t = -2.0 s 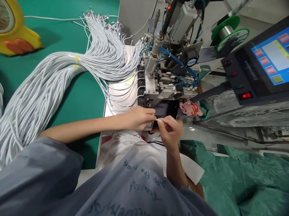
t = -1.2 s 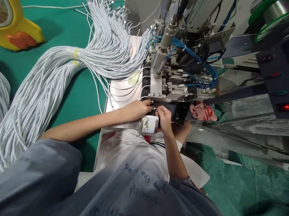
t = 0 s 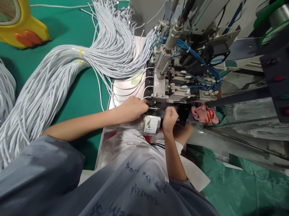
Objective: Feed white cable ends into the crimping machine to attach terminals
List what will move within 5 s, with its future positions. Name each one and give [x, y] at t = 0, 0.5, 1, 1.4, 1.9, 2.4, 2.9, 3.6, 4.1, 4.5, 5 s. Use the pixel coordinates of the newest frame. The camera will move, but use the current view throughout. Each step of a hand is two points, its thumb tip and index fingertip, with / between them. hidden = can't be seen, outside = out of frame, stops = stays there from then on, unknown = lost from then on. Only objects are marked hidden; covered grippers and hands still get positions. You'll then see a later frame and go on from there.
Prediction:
small bunch of white cable ends: [147, 47] [147, 47] [143, 39] [131, 25] [138, 28] [132, 12] outside outside [183, 95] [188, 100] [186, 102]
left hand: [140, 108]/[139, 111] [138, 77]/[141, 71] [147, 56]/[142, 45] [140, 42]/[136, 30] [149, 34]/[147, 31] unknown
right hand: [169, 107]/[166, 114] [148, 118]/[147, 124] [149, 118]/[149, 124] [150, 118]/[149, 125] [150, 117]/[148, 124] [150, 118]/[148, 124] [151, 119]/[149, 126] [148, 119]/[147, 126] [236, 111]/[207, 114] [233, 114]/[206, 126] [236, 118]/[203, 124]

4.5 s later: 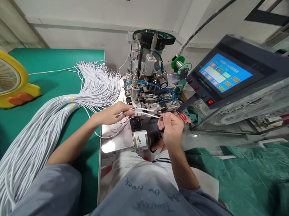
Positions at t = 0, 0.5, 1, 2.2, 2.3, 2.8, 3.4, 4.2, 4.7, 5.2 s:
small bunch of white cable ends: [144, 112] [144, 112] [144, 115] [135, 116] [135, 116] [133, 116] [130, 117] [130, 117] [132, 114] hidden
left hand: [135, 112]/[130, 119] [135, 113]/[129, 119] [137, 115]/[129, 122] [137, 115]/[128, 118] [136, 115]/[127, 119] [131, 117]/[128, 121] [134, 117]/[128, 121] [130, 118]/[129, 121] [129, 117]/[131, 120] unknown
right hand: [166, 112]/[162, 122] [167, 114]/[160, 121] [161, 112]/[158, 120] [145, 112]/[145, 118] [145, 113]/[145, 118] [145, 113]/[143, 112] [138, 113]/[135, 117] [140, 113]/[138, 115] [147, 114]/[144, 111] [128, 134]/[123, 136]

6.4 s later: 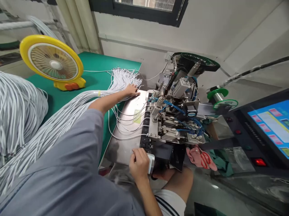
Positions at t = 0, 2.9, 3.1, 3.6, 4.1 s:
white cable bundle with connectors at both ends: [99, 94] [92, 93] stops
right hand: [136, 153]/[131, 152] [99, 154]/[105, 139] unknown

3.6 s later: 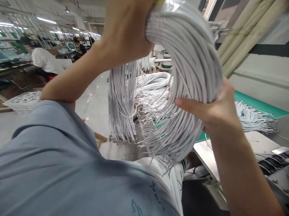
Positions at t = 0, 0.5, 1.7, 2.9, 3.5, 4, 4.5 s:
white cable bundle with stripped ends: [165, 15] [124, 100] [103, 152] [197, 101] [194, 108] [195, 106] [192, 106]
left hand: [155, 4]/[157, 8] [137, 77]/[140, 87] [126, 101]/[124, 105] [190, 100]/[187, 98] [185, 107]/[186, 101] [191, 105]/[195, 99] [163, 114]/[171, 113]
right hand: [176, 96]/[191, 60] [161, 205]/[158, 121] outside/[139, 154] [230, 123]/[228, 121] [201, 137]/[219, 136] [197, 139]/[210, 138] [198, 142]/[212, 142]

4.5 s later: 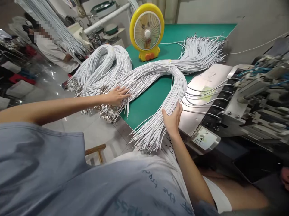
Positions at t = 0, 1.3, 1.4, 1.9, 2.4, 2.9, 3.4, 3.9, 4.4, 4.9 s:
white cable: hidden [243, 173] [246, 174] [245, 159] [240, 149] [237, 144] [234, 140] [219, 134] [219, 133] [216, 131]
left hand: [122, 102]/[131, 94] [228, 164]/[241, 173] [245, 176]/[249, 183] [258, 165]/[246, 167] [243, 147]/[234, 146] [238, 141]/[227, 140] [235, 139]/[232, 142] [213, 130]/[209, 132] [210, 128]/[218, 132] [205, 125]/[207, 127]

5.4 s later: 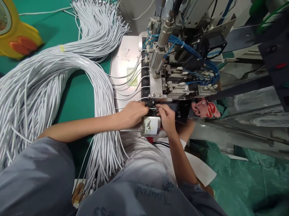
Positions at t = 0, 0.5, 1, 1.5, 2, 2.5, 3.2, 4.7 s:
white cable: [152, 109] [153, 109] [153, 109] [151, 109] [145, 98] stops
white cable: hidden hidden hidden hidden [124, 147] [160, 137] [162, 132] [161, 122]
left hand: [139, 112]/[141, 113] [140, 112]/[143, 113] [142, 111]/[143, 113] [138, 110]/[139, 113] [152, 120]/[151, 122] [161, 141]/[161, 139] [162, 135]/[160, 139] [155, 124]/[155, 127]
right hand: [160, 107]/[155, 106] [156, 109]/[155, 107] [156, 108]/[155, 107] [165, 120]/[161, 118] [123, 138]/[120, 138] [160, 140]/[162, 138] [164, 131]/[160, 132] [164, 122]/[162, 129]

